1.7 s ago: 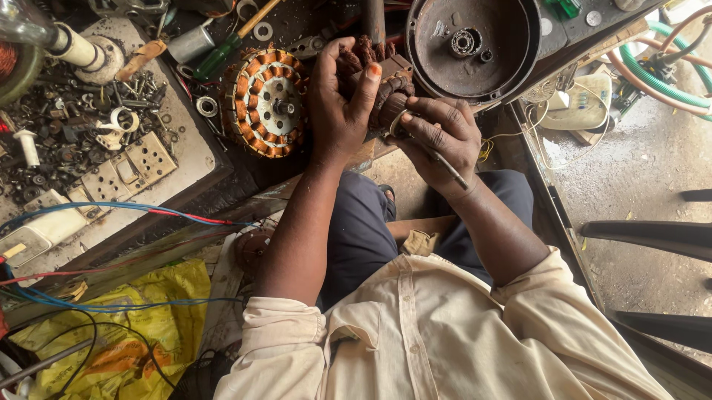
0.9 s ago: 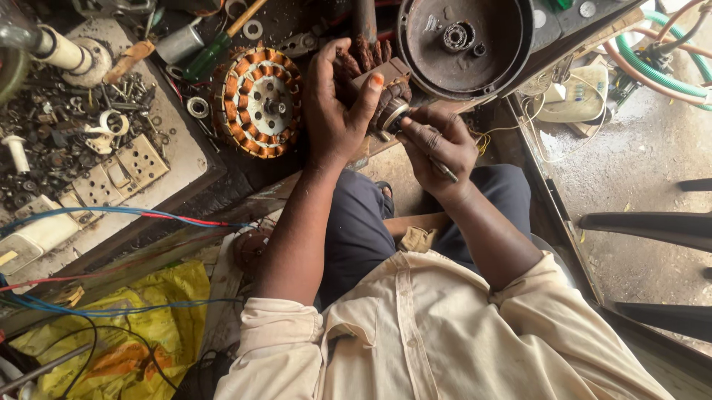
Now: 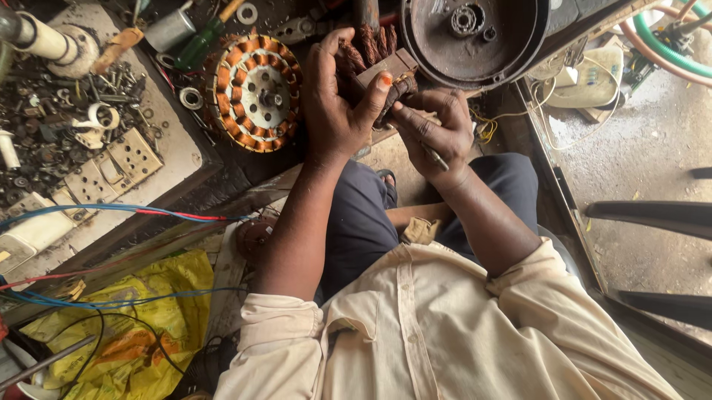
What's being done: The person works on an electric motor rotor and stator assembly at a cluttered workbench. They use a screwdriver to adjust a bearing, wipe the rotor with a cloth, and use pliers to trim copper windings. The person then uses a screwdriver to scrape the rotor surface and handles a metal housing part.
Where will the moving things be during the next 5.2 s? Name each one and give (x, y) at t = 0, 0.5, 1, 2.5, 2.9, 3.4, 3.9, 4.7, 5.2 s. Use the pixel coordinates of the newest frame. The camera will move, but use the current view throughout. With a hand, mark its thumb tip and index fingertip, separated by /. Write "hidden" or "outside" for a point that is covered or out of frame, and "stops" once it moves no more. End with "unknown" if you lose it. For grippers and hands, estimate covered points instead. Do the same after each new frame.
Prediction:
motor rotor with steel shaft: (398, 109) (404, 127) (401, 130) (407, 131) (407, 134) (404, 133) (405, 135) (415, 147) (417, 145)
rusty square stator with dark copper windings: (380, 70) (382, 79) (381, 90) (381, 90) (381, 90) (381, 90) (381, 91) (382, 103) (384, 95)
left hand: (386, 76)/(348, 30) (387, 85)/(350, 39) (386, 98)/(349, 55) (391, 100)/(348, 61) (395, 102)/(351, 63) (394, 101)/(350, 62) (393, 99)/(348, 61) (417, 138)/(336, 58) (409, 117)/(350, 58)
right hand: (390, 119)/(395, 105) (447, 171)/(421, 150) (423, 153)/(403, 163) (398, 132)/(404, 121) (398, 137)/(405, 127) (403, 144)/(413, 139) (399, 141)/(409, 133) (407, 138)/(416, 133) (407, 139)/(419, 138)

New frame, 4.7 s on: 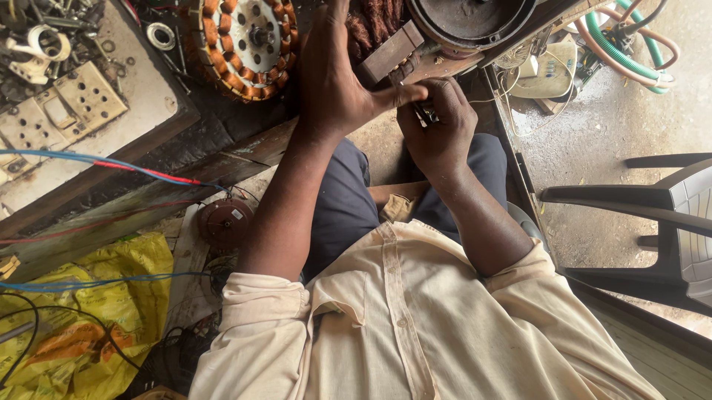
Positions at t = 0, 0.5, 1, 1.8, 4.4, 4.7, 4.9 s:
rusty square stator with dark copper windings: (388, 48) (388, 42) (366, 48) (383, 39) hidden (381, 46) (367, 40)
left hand: (420, 92)/outside (411, 70)/outside (412, 66)/outside (412, 67)/outside (405, 53)/(363, 10) (405, 61)/(348, 9) (394, 66)/outside
right hand: (406, 95)/(416, 89) (407, 95)/(420, 93) (403, 99)/(414, 100) (399, 110)/(419, 85) unknown

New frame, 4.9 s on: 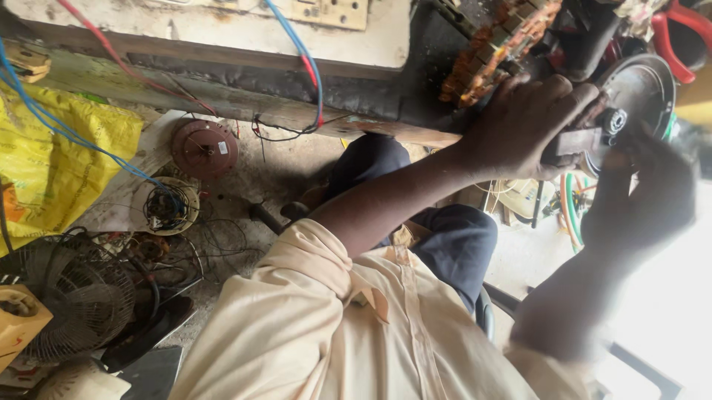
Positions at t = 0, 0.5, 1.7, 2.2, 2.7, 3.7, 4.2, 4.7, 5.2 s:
motor rotor with steel shaft: hidden (536, 185) (510, 265) (492, 249) (487, 247) (472, 208) (522, 245) (527, 278) (517, 273)
rusty square stator with dark copper windings: (576, 139) (579, 143) (561, 138) (561, 138) (561, 138) (561, 138) (561, 138) (561, 138) (577, 151)
left hand: (570, 167)/(589, 87) (580, 188)/(597, 91) (524, 285)/(529, 230) (493, 257)/(498, 232) (492, 256)/(494, 215) (468, 211)/(465, 201) (522, 249)/(518, 234) (513, 279)/(527, 241) (579, 133)/(613, 122)
right hand: (605, 156)/(617, 146) (548, 197)/(521, 192) (515, 300)/(502, 283) (495, 286)/(482, 270) (490, 285)/(484, 268) (478, 247)/(477, 236) (520, 286)/(527, 269) (532, 318)/(528, 298) (524, 316)/(517, 292)

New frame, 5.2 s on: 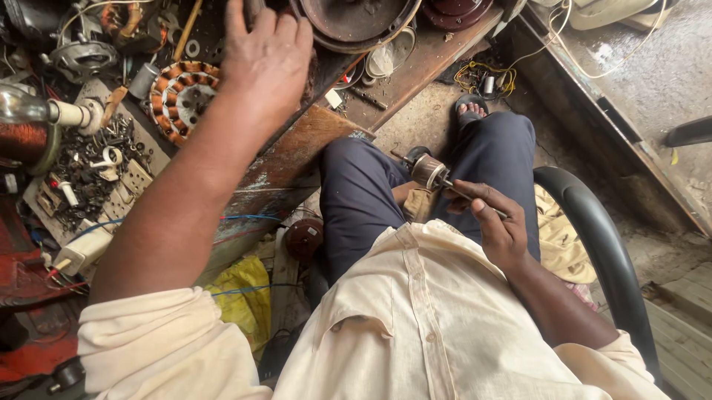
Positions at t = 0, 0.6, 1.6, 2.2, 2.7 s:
motor rotor with steel shaft: (429, 172) (400, 160) (406, 180) (401, 191) (381, 179)
rusty square stator with dark copper windings: (303, 76) (282, 82) (282, 79) hidden hidden
left hand: (292, 64)/(299, 25) (310, 106)/(269, 79) (313, 116)/(269, 87) (287, 59)/(279, 38) unknown
right hand: (477, 201)/(458, 184) (456, 193)/(436, 174) (455, 209)/(437, 190) (448, 218)/(429, 200) (427, 208)/(409, 188)

